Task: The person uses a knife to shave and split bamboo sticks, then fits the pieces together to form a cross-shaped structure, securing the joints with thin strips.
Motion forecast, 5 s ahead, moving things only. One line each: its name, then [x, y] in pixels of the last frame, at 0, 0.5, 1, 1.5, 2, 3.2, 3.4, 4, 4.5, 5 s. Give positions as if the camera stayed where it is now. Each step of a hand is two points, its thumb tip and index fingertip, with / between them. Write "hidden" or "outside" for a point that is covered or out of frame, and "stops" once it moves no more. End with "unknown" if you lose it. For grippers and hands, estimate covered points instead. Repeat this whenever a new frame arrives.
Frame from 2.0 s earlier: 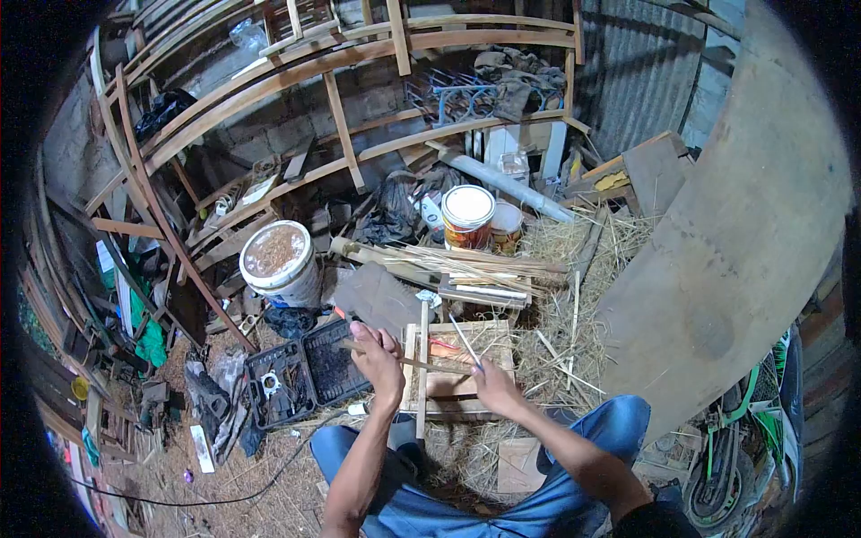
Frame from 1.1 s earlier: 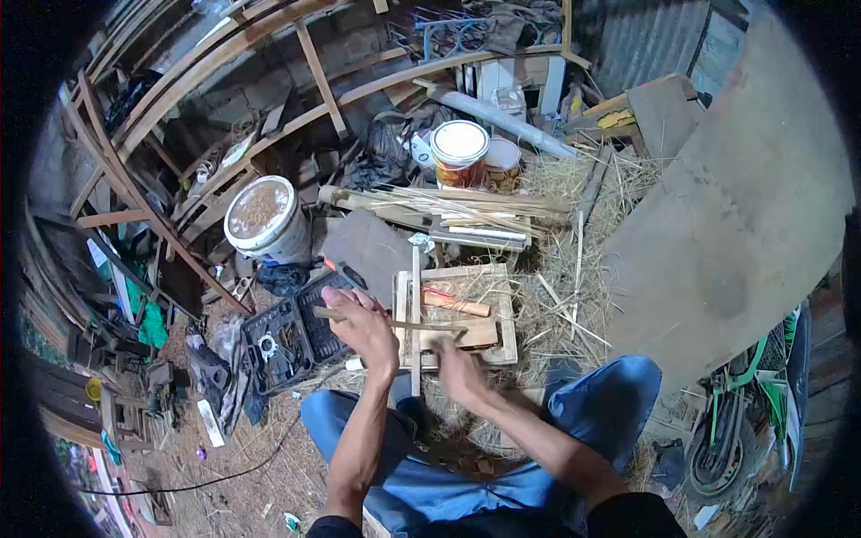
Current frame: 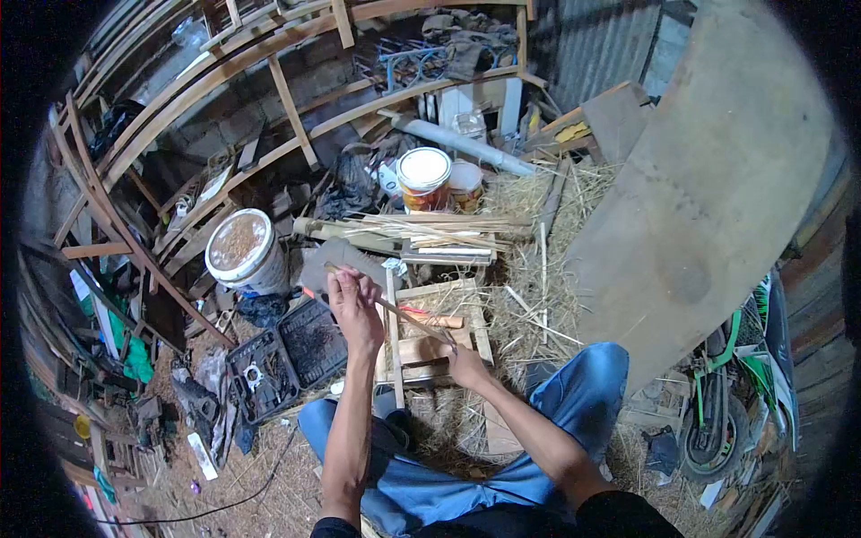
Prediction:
thin bamboo stick: [387, 304] [377, 284] [403, 283] [421, 273] [436, 275] [360, 298] [355, 315] [388, 320] [385, 315] [390, 322]
knife with black handle: [448, 338] [484, 331] [465, 327] [443, 268] [450, 278] [424, 312] [432, 318] [438, 327] [441, 308] [410, 338]
left hand: [340, 270]/[354, 273] [330, 242]/[346, 238] [410, 296]/[408, 289] [422, 297]/[423, 290] [436, 303]/[439, 298] [372, 299]/[373, 296] [279, 276]/[301, 255] [348, 282]/[369, 308] [332, 290]/[362, 306] [348, 320]/[373, 327]
right hand: [451, 349]/[456, 350] [474, 335]/[484, 328] [450, 329]/[457, 323] [469, 275]/[456, 265] [472, 272]/[476, 277] [416, 327]/[415, 324] [433, 328]/[433, 324] [457, 337]/[441, 336] [448, 326]/[452, 325] [418, 359]/[426, 353]

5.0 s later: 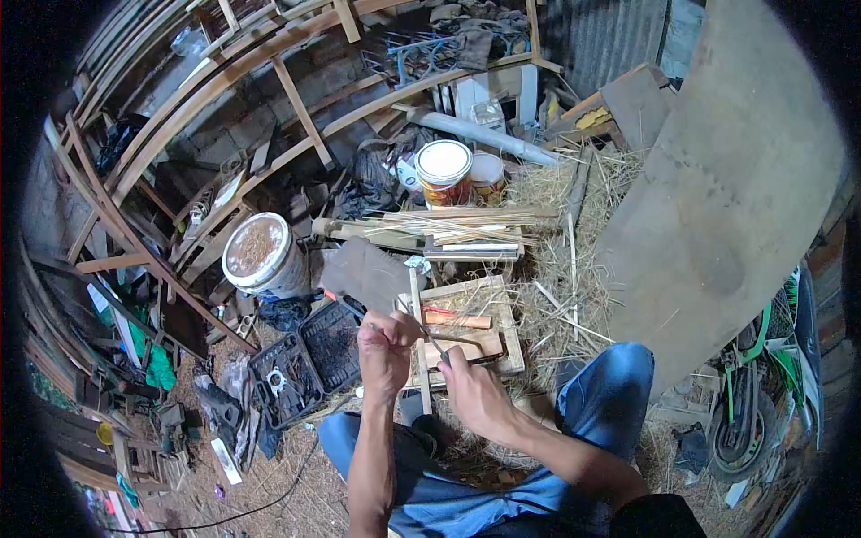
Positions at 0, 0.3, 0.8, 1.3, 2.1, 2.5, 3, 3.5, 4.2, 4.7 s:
thin bamboo stick: [413, 335] [420, 333] [385, 346] [419, 343] [421, 333] [399, 349] [413, 352] [414, 347] [372, 313] [425, 302]
knife with black handle: [436, 347] [480, 344] [444, 341] [486, 351] [485, 353] [474, 351] [438, 364] [488, 361] [478, 365] [475, 281]
left hand: [365, 336]/[395, 340] [348, 325]/[380, 331] [319, 316]/[351, 336] [350, 329]/[381, 344] [339, 304]/[369, 315] [313, 332]/[351, 341] [326, 348]/[367, 352] [353, 323]/[383, 324] [364, 308]/[350, 300] [426, 312]/[432, 306]
right hand: [445, 370]/[454, 363] [472, 360]/[476, 356] [453, 359]/[457, 351] [492, 368]/[497, 360] [493, 368]/[495, 363] [470, 364]/[471, 369] [454, 379]/[454, 367] [496, 373]/[499, 367] [489, 364]/[497, 360] [499, 277]/[484, 266]

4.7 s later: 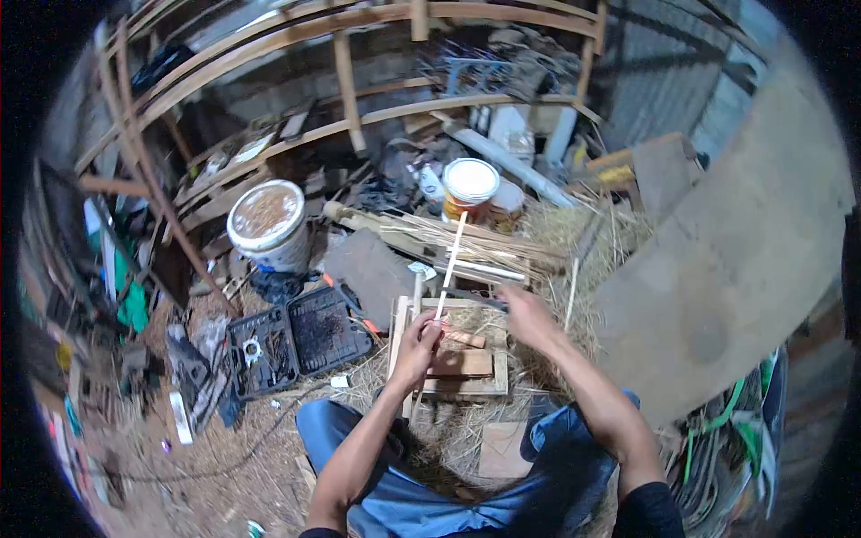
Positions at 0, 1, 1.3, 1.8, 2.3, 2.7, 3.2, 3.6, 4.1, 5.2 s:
thin bamboo stick: [440, 309] [440, 312] [402, 293] [406, 310] [426, 328] [457, 339] [454, 334] [425, 337] [412, 332] [397, 320]
knife with black handle: [490, 301] [578, 270] [467, 323] [455, 332] [454, 326] [464, 358] [468, 371] [462, 361] [462, 365] [472, 340]
left hand: [440, 320]/[445, 315] [441, 326]/[443, 316] [425, 310]/[419, 300] [404, 288]/[408, 285] [385, 256]/[403, 293] [422, 276]/[437, 310] [415, 272]/[428, 289] [412, 323]/[413, 316] [390, 314]/[394, 309] [389, 310]/[387, 299]
right hand: [513, 302]/[501, 289] [572, 282]/[580, 283] [457, 331]/[460, 320] [448, 345]/[448, 339] [463, 334]/[457, 337] [466, 389]/[465, 378] [473, 387]/[477, 378] [462, 376]/[466, 377] [461, 377]/[466, 378] [484, 341]/[488, 333]

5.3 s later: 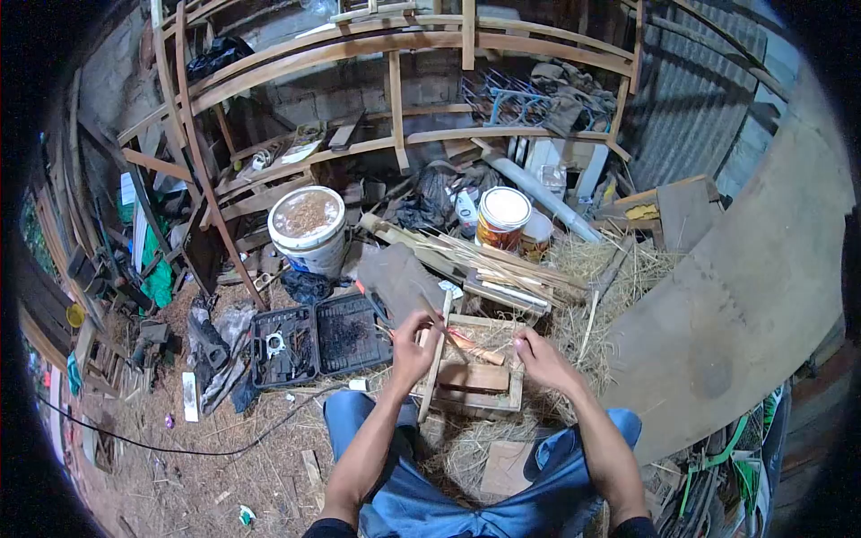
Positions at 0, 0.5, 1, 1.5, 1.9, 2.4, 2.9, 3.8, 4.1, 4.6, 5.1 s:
thin bamboo stick: [443, 331] [458, 302] [468, 327] [492, 332] [519, 333] [538, 353] [495, 343] [490, 348] [506, 349] [503, 335] [501, 351]
knife with black handle: [515, 340] [541, 314] [525, 314] [530, 313] [564, 306] [596, 297] [535, 326] [535, 322] [542, 311] [519, 322] [525, 306]
left hand: [439, 321]/[437, 310] [450, 291]/[446, 270] [469, 321]/[468, 314] [496, 332]/[490, 319] [518, 334]/[517, 325] [524, 366]/[529, 357] [492, 345]/[501, 340] [487, 345]/[500, 345] [501, 353]/[507, 352] [502, 312]/[503, 297] [502, 316]/[501, 300]
right hand: [514, 339]/[518, 332] [539, 320]/[542, 316] [531, 328]/[529, 324] [531, 319]/[531, 314] [542, 317]/[543, 304] [569, 302]/[571, 299] [526, 322]/[529, 315] [525, 321]/[529, 313] [529, 317]/[534, 311] [508, 326]/[511, 311] [525, 337]/[520, 311]

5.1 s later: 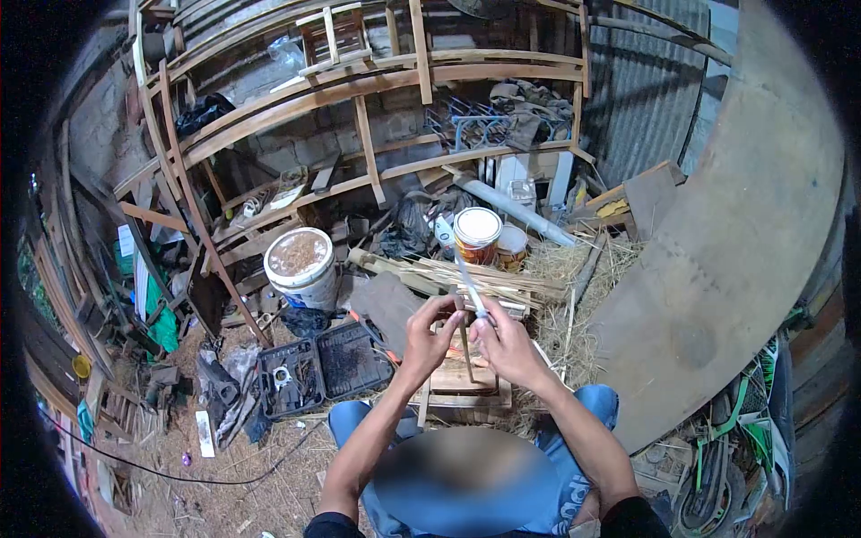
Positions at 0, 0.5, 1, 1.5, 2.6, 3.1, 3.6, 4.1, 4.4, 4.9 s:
thin bamboo stick: [464, 339] [444, 336] [451, 345] [451, 333] [443, 336] [455, 327] [448, 334] [457, 340] stops
knife with black handle: [476, 299] [493, 301] [461, 296] [466, 292] [445, 306] [477, 273] [463, 301] [452, 314] [446, 322] [445, 319]
left hand: [460, 310]/[458, 298] [442, 316]/[439, 306] [454, 328]/[453, 312] [453, 332]/[448, 314] [446, 339]/[443, 320] [455, 321]/[453, 301] [452, 329]/[452, 310] [451, 343]/[453, 321] [449, 350]/[450, 328] [451, 347]/[449, 329]
right hand: [479, 323]/[475, 304] [487, 315]/[487, 301] [456, 303]/[460, 295] [473, 310]/[467, 295] [438, 318]/[438, 310] [478, 286]/[467, 282] [470, 314]/[460, 301] [458, 328]/[449, 311] [452, 340]/[447, 319] [452, 342]/[448, 308]

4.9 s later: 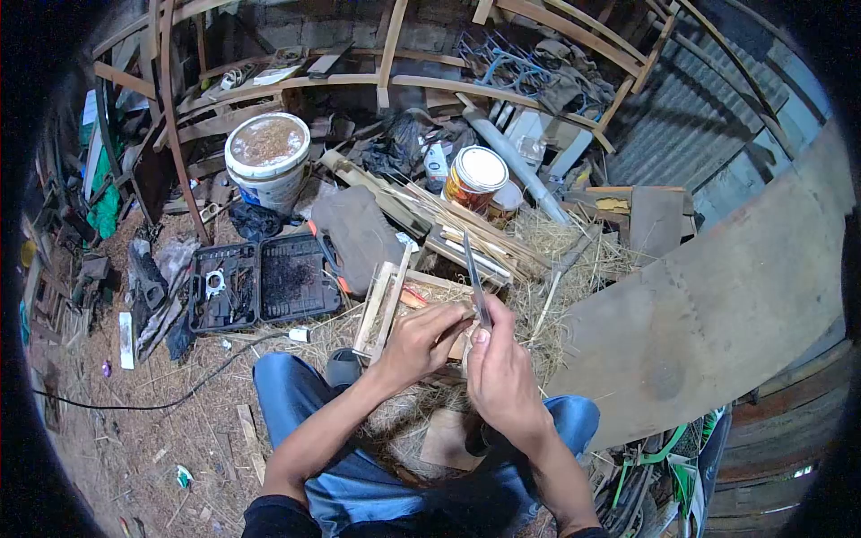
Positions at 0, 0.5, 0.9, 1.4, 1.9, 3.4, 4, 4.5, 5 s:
thin bamboo stick: [465, 320] [482, 322] [467, 322] [474, 293] [490, 313] [491, 315] [468, 305] [504, 307] [468, 293]
knife with black handle: [480, 299] [497, 295] [482, 293] [494, 249] [500, 243] [503, 277] [500, 278] [526, 272] [494, 266]
left hand: [459, 326]/[467, 304] [468, 330]/[486, 304] [467, 326]/[473, 300] [474, 291]/[481, 272] [487, 249]/[476, 248] [536, 166]/[523, 154] [489, 206]/[480, 194] [511, 245]/[508, 234] [475, 197]/[461, 197]
right hand: [480, 333]/[490, 283] [486, 329]/[498, 296] [468, 321]/[484, 297] [492, 281]/[508, 252] [505, 267]/[521, 271] [504, 289]/[512, 305] [494, 311]/[506, 310] [539, 294]/[539, 288] [512, 289]/[522, 285]

